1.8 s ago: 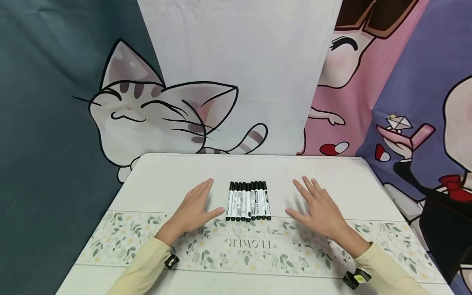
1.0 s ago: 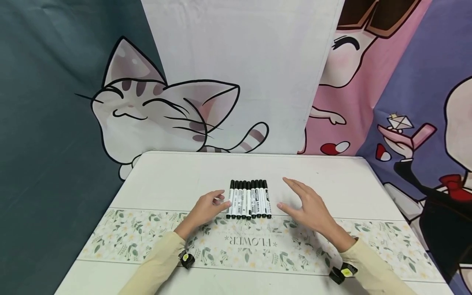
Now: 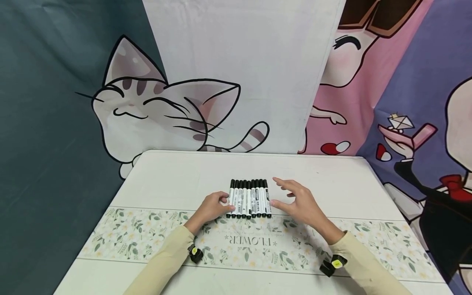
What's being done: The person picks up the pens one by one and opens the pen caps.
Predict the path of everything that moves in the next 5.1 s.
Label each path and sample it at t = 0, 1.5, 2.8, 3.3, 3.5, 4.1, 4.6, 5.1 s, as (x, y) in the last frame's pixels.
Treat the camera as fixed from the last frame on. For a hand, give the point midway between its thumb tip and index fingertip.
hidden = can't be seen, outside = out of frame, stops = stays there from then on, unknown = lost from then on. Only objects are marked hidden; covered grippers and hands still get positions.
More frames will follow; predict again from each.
white marker pen: (230, 202) (224, 181) (240, 204) (244, 208) stops
black pen cap: (232, 184) (234, 167) (259, 198) stops
left hand: (231, 202) (220, 188) (237, 208) (243, 212) (245, 215) stops
right hand: (271, 191) (271, 181) (257, 203) stops

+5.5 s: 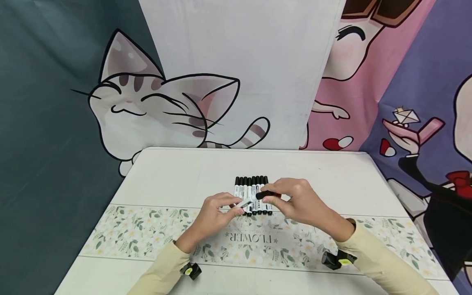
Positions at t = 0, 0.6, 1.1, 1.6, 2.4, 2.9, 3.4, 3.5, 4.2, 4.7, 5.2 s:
white marker pen: (242, 205) (228, 187) (207, 175) (185, 169) (174, 178) (175, 183) stops
black pen cap: (265, 195) (283, 180) (300, 174) (316, 170) (333, 166) (343, 165) (346, 165) (346, 165) (338, 165) (340, 168) (341, 174)
left hand: (243, 208) (226, 195) (205, 183) (185, 175) (172, 180) (173, 184) (174, 185) (174, 185) (174, 185) (173, 176) (196, 182)
right hand: (261, 198) (282, 184) (300, 177) (316, 171) (334, 167) (345, 166) (348, 166) (347, 165) (341, 167) (342, 171) (344, 176)

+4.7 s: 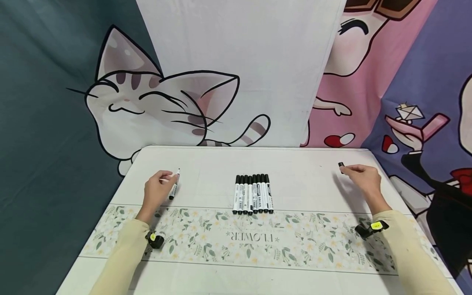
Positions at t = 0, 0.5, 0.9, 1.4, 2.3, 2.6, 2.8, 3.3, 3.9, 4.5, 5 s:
black pen cap: (341, 166) (343, 172) (341, 175) (341, 176) (344, 176) stops
white marker pen: (236, 197) (236, 197) (236, 197) (236, 197) (236, 197) (236, 197) (236, 197) (236, 197) (235, 197) (233, 194) (232, 186)
black pen cap: (237, 179) (237, 179) (237, 179) (237, 179) (237, 179) (237, 179) (237, 179) (237, 179) (237, 179) (238, 178) (238, 169)
left hand: (173, 175) (196, 181) (209, 187) (214, 187) (229, 186) (233, 191) (234, 193) (236, 195) (236, 197) (231, 196) (228, 190)
right hand: (344, 169) (346, 174) (345, 177) (346, 177) (335, 164) (319, 171) (310, 177) (295, 188) (291, 190) (292, 187) (292, 182)

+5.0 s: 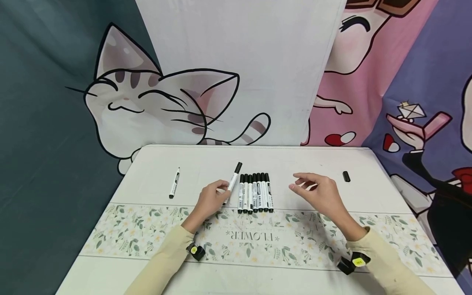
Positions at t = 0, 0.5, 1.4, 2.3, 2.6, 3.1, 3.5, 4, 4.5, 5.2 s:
white marker pen: (232, 185) (234, 188) (246, 201) (250, 207) (251, 208) (253, 206) (254, 206) (253, 206) (252, 206) (229, 189)
black pen cap: (238, 168) (246, 172) (264, 194) (267, 197) (267, 198) (269, 197) (270, 197) (269, 198) (268, 198) (286, 185)
left hand: (228, 189) (232, 191) (244, 204) (249, 210) (252, 213) (254, 210) (254, 209) (253, 210) (251, 210) (229, 194)
right hand: (292, 181) (292, 176) (266, 193) (265, 199) (265, 200) (266, 199) (268, 200) (268, 199) (269, 198) (287, 187)

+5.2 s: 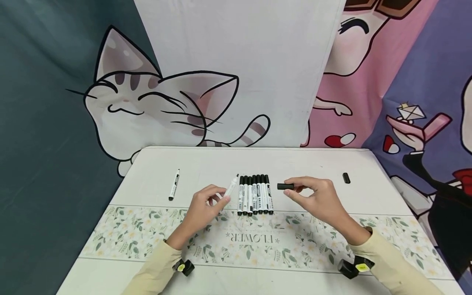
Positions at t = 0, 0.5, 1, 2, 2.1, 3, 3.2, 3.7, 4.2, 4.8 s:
white marker pen: (229, 191) (198, 176) (177, 171) (169, 181) stops
black pen cap: (285, 187) (296, 185) (305, 183) (328, 174) (331, 173) (351, 162) (356, 160) (362, 157) (363, 159) (359, 167)
left hand: (229, 196) (197, 179) (175, 175) (166, 182) (167, 182) (167, 183) (167, 183) (170, 175) (191, 177) (215, 191)
right hand: (286, 189) (296, 187) (306, 186) (330, 177) (333, 175) (354, 165) (359, 163) (366, 160) (369, 161) (361, 171)

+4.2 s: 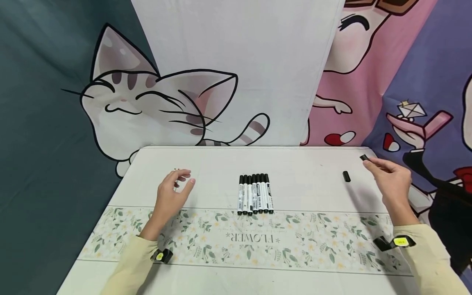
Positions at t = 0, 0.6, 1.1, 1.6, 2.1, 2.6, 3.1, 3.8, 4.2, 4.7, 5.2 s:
black pen cap: (364, 158) (360, 166) (351, 172) (351, 176) stops
white marker pen with black cap: (240, 195) (240, 195) (240, 195) (240, 195) (240, 195) (240, 195) (240, 195) (240, 194) (239, 194) (237, 191) (236, 183)
left hand: (190, 177) (215, 191) (223, 196) (226, 193) (232, 186) (235, 188) (239, 192) (242, 195) (240, 195) (234, 195) (232, 187)
right hand: (369, 160) (362, 169) (354, 174) (354, 176) (356, 169) (345, 165) (319, 177) (303, 185) (297, 183) (291, 179) (289, 177)

